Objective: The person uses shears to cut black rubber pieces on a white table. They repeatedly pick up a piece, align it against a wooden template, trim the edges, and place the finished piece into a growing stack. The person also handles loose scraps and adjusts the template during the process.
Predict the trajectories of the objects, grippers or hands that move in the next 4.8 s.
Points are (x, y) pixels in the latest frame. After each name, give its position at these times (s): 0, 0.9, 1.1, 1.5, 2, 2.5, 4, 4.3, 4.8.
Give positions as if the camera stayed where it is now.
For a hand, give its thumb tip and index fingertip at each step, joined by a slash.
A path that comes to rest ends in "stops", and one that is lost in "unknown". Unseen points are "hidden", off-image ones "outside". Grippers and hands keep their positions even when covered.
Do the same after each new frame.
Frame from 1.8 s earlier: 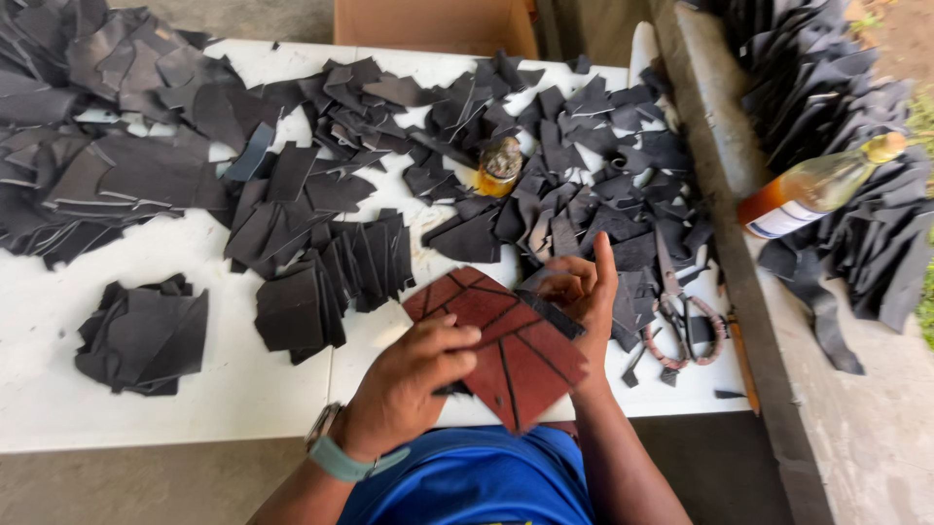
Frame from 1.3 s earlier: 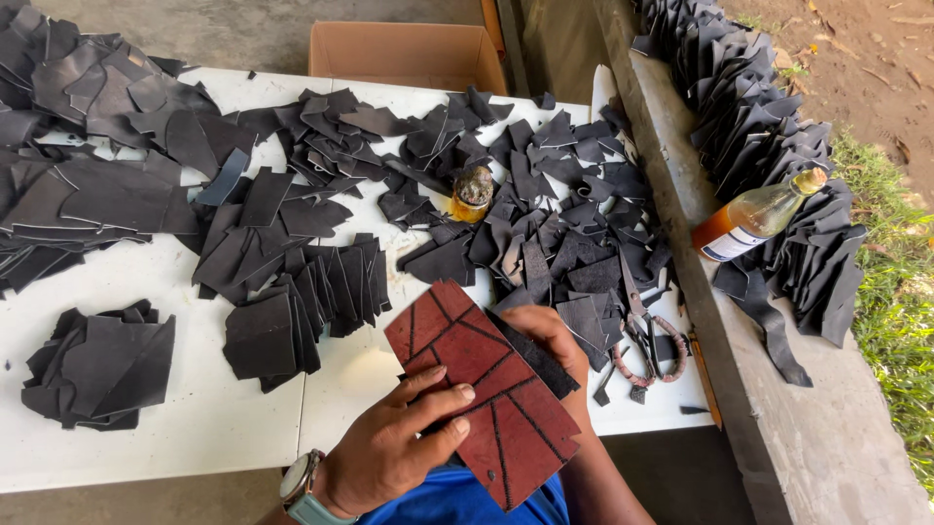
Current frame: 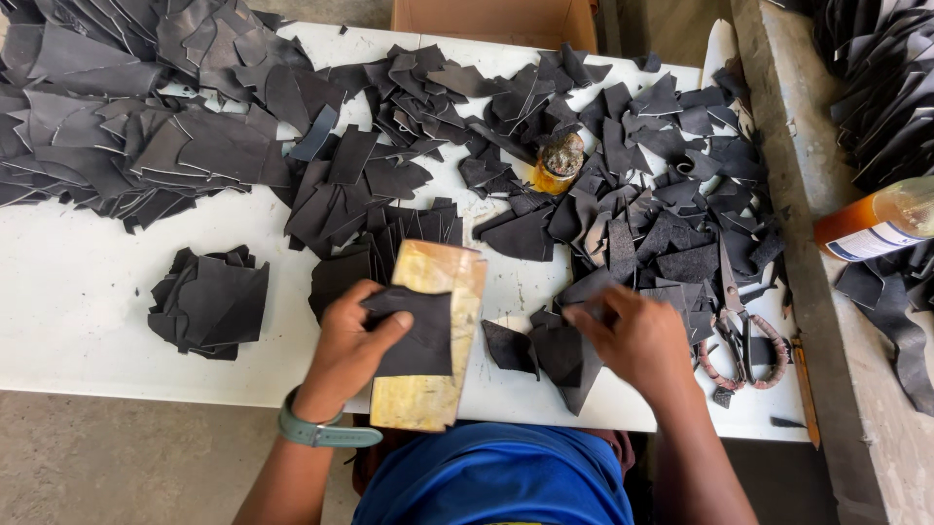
wooden template board: (429, 337) (448, 351) (465, 337) (475, 335) (488, 339) (508, 336) (523, 341) (523, 341) (517, 337)
squarish black rubber piece: (412, 331) (452, 343) (455, 331) (464, 327) (473, 331) (482, 334) (500, 338) (500, 337) (493, 332)
small triangular black rubber piece: hidden hidden hidden (556, 353) (560, 359) (576, 349) (551, 308) (547, 309) (585, 316)
left hand: (407, 317)/(404, 305) (452, 326)/(449, 317) (448, 319)/(444, 307) (452, 317)/(448, 306) (460, 322)/(458, 310) (473, 323)/(471, 310) (490, 327)/(487, 312) (491, 328)/(488, 314) (486, 321)/(485, 307)
right hand: (568, 312)/(585, 308) (571, 244)/(575, 225) (578, 291)/(571, 277) (620, 380)/(602, 358) (568, 399)/(601, 394) (579, 342)/(594, 319) (555, 346)/(558, 286) (551, 355)/(554, 285) (590, 328)/(586, 288)

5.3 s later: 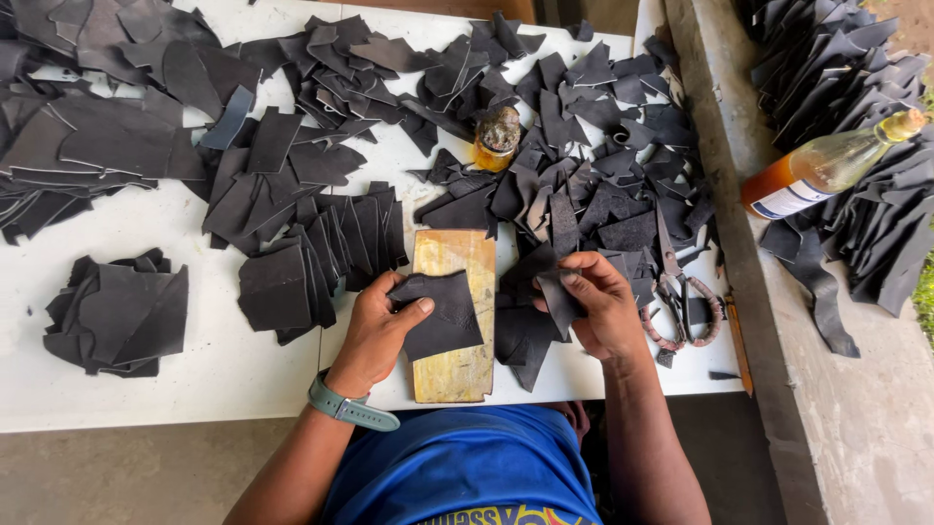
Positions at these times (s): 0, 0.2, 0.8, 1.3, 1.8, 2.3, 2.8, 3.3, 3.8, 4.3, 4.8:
squarish black rubber piece: (438, 314) (440, 312) (422, 302) stops
small triangular black rubber piece: (556, 296) (565, 307) (571, 288) (503, 238) (536, 238) (611, 217) (603, 231) (599, 265) (607, 289) (602, 292) (563, 409)
shears with wrapped handles: (673, 279) (673, 279) (673, 279) (668, 286) (747, 316) (594, 335) (595, 331) (597, 324) (611, 324) (602, 319) (642, 316)
left hand: (430, 302)/(428, 290) (434, 299)/(433, 284) (498, 315)/(481, 263) (508, 252)/(496, 246) (526, 256)/(537, 225) (590, 248)/(613, 197) (593, 250)/(612, 197) (599, 265)/(621, 215) (603, 293)/(627, 243) (599, 298)/(623, 245) (524, 422)/(553, 408)
right hand: (570, 281)/(568, 272) (568, 291)/(575, 257) (562, 286)/(585, 264) (664, 330)/(686, 305) (691, 348)/(701, 336) (558, 350)/(568, 342) (561, 343)/(571, 350) (561, 336)/(568, 345) (574, 326)/(571, 327) (567, 328)/(565, 350) (646, 348)/(677, 310)

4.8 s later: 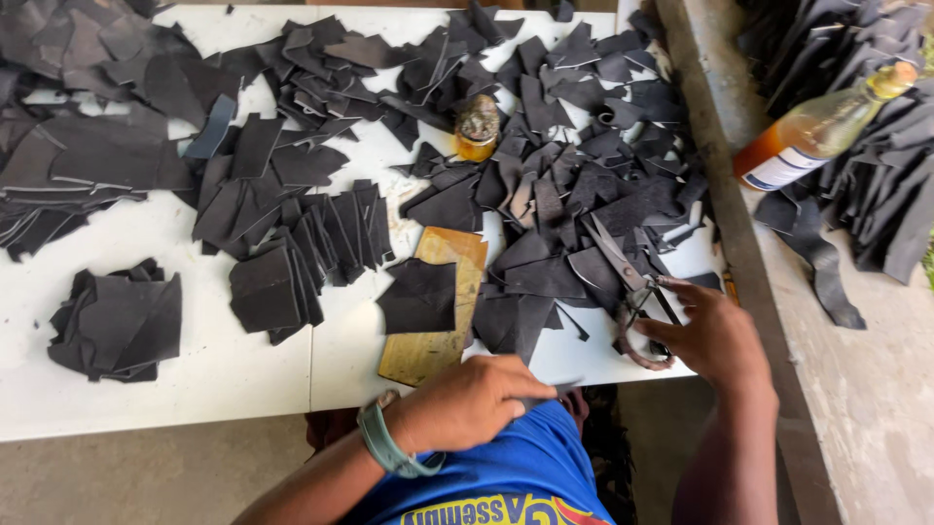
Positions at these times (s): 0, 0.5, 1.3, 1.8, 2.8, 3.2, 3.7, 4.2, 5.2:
wooden template board: (435, 306) (435, 306) (435, 295) (470, 299) (475, 284) (474, 274) (471, 273) (472, 277) (471, 296)
squarish black rubber piece: (419, 295) (419, 295) (427, 284) (460, 286) (459, 275) (457, 265) (458, 265) (457, 270) (469, 307)
small triangular black rubber piece: (559, 388) (495, 384) (484, 290) (541, 274) (551, 239) (517, 246) (513, 245) (514, 257) (499, 279)
left hand: (520, 404)/(548, 388) (489, 386)/(491, 376) (429, 337)/(423, 311) (454, 282)/(433, 228) (465, 290)/(468, 260) (464, 282)/(467, 249) (460, 280)/(461, 249) (461, 285)/(462, 248) (464, 291)/(464, 252)
right hand: (644, 320)/(674, 279) (489, 442)/(485, 357) (461, 302)/(483, 278) (538, 278)/(544, 250) (582, 262)/(579, 243) (521, 278)/(518, 247) (517, 288)/(516, 237) (509, 301)/(508, 242) (521, 302)/(511, 270)

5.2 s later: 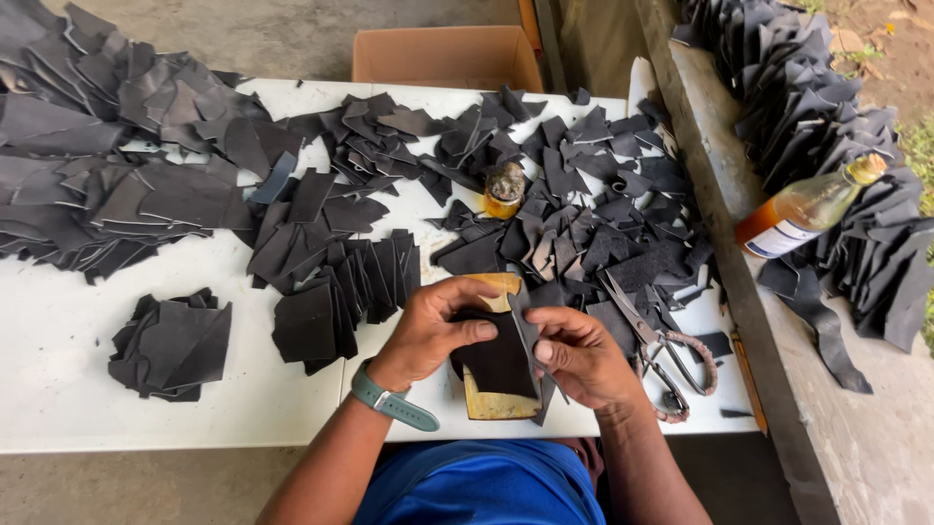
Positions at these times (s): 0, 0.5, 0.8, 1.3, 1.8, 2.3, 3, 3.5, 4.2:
wooden template board: (496, 347) (496, 347) (496, 347) (496, 347) (496, 347) (496, 347) (492, 334) (551, 284) (540, 304)
squarish black rubber piece: (493, 350) (478, 344) (430, 349) (293, 322) (282, 320) stops
small triangular black rubber piece: (524, 324) (489, 315) (433, 318) hidden hidden hidden hidden hidden hidden
seamed black rubber piece: (185, 344) (185, 344) (185, 344) (185, 344) (185, 344) (185, 344) (200, 330) (208, 294) (523, 306)
left hand: (493, 332)/(494, 297) (479, 323)/(470, 294) (429, 337)/(422, 305) (295, 306)/(287, 283) (229, 281)/(210, 263) (206, 352)/(138, 315) (200, 345)/(159, 323) (171, 301)/(156, 293) (495, 291)/(490, 284)
right hand: (544, 346)/(535, 316) (506, 349)/(505, 321) (463, 344)/(460, 320) (322, 388)/(314, 349) (335, 376)/(312, 316) (323, 390)/(306, 317) (481, 346)/(522, 258) (570, 271)/(561, 261) (577, 294)/(558, 269)

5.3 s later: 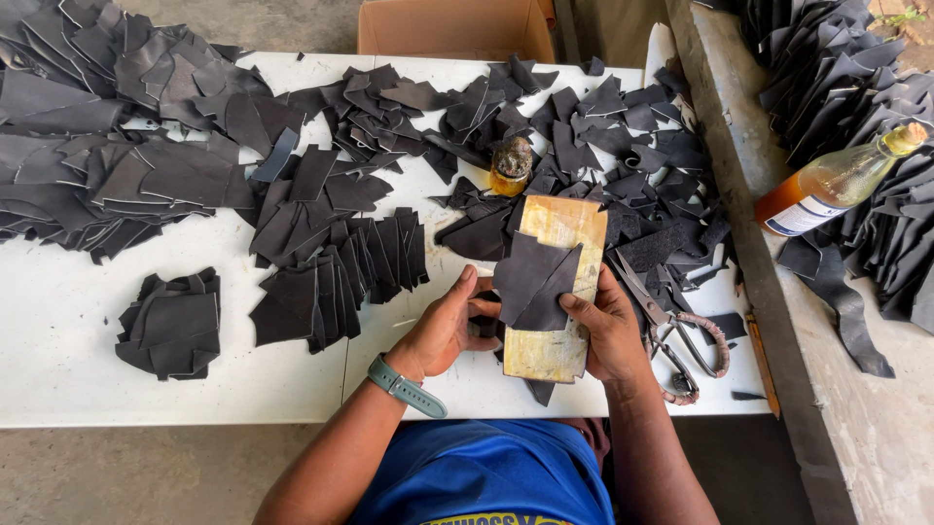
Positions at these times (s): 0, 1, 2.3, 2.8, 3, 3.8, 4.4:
wooden template board: (555, 289) (551, 294) (539, 312) (561, 294) (556, 291) (553, 293) (547, 297)
seamed black rubber piece: (536, 283) (536, 289) (531, 304) (553, 283) (542, 290) (531, 285) (527, 288)
left hand: (469, 268)/(502, 285) (500, 285)/(514, 283) (532, 272)/(532, 256) (528, 260)/(518, 254) (507, 271)/(500, 270) (499, 275)/(492, 279) (495, 281)/(488, 284)
right hand: (565, 296)/(570, 261) (601, 282)/(569, 259) (599, 285)/(554, 274) (622, 281)/(575, 270) (617, 280)/(571, 263) (564, 308)/(565, 262) (545, 313)/(559, 264)

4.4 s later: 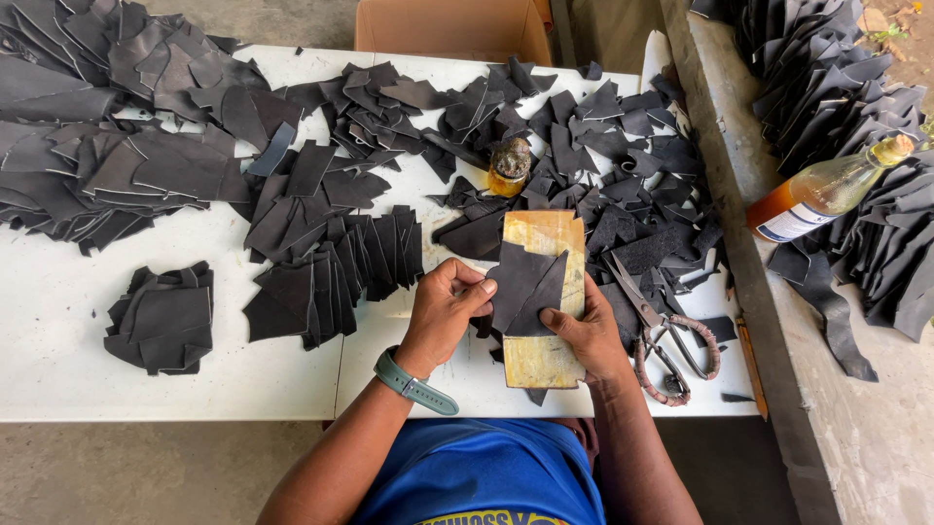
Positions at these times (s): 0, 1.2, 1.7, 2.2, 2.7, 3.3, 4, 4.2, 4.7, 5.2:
wooden template board: (543, 299) (546, 296) (541, 301) (484, 285) (366, 271) (505, 353) (419, 311) (407, 302) (412, 306) (430, 302)
shears with wrapped handles: (654, 324) (654, 324) (654, 324) (654, 324) (654, 324) (654, 324) (652, 326) (667, 307) (703, 336) (703, 336)
seamed black rubber piece: (527, 290) (530, 291) (523, 295) (471, 286) (356, 274) (500, 348) (409, 309) (397, 301) (401, 305) (417, 301)
curved black rubber scrap: hidden hidden hidden hidden hidden hidden hidden hidden (545, 213) (598, 208)
left hand: (492, 282)/(484, 285) (493, 287)/(486, 293) (511, 301)/(508, 257) (477, 294)/(482, 261) (370, 283)/(360, 244) (498, 361)/(512, 331) (421, 316)/(419, 286) (410, 309)/(408, 278) (412, 311)/(411, 280) (431, 307)/(430, 277)
right hand: (541, 315)/(555, 266) (547, 315)/(556, 264) (538, 317)/(549, 270) (622, 302)/(630, 264) (624, 342)/(624, 319) (615, 342)/(622, 320) (644, 347)/(648, 318) (643, 306)/(655, 280) (570, 207)/(575, 192) (628, 229)/(627, 213)

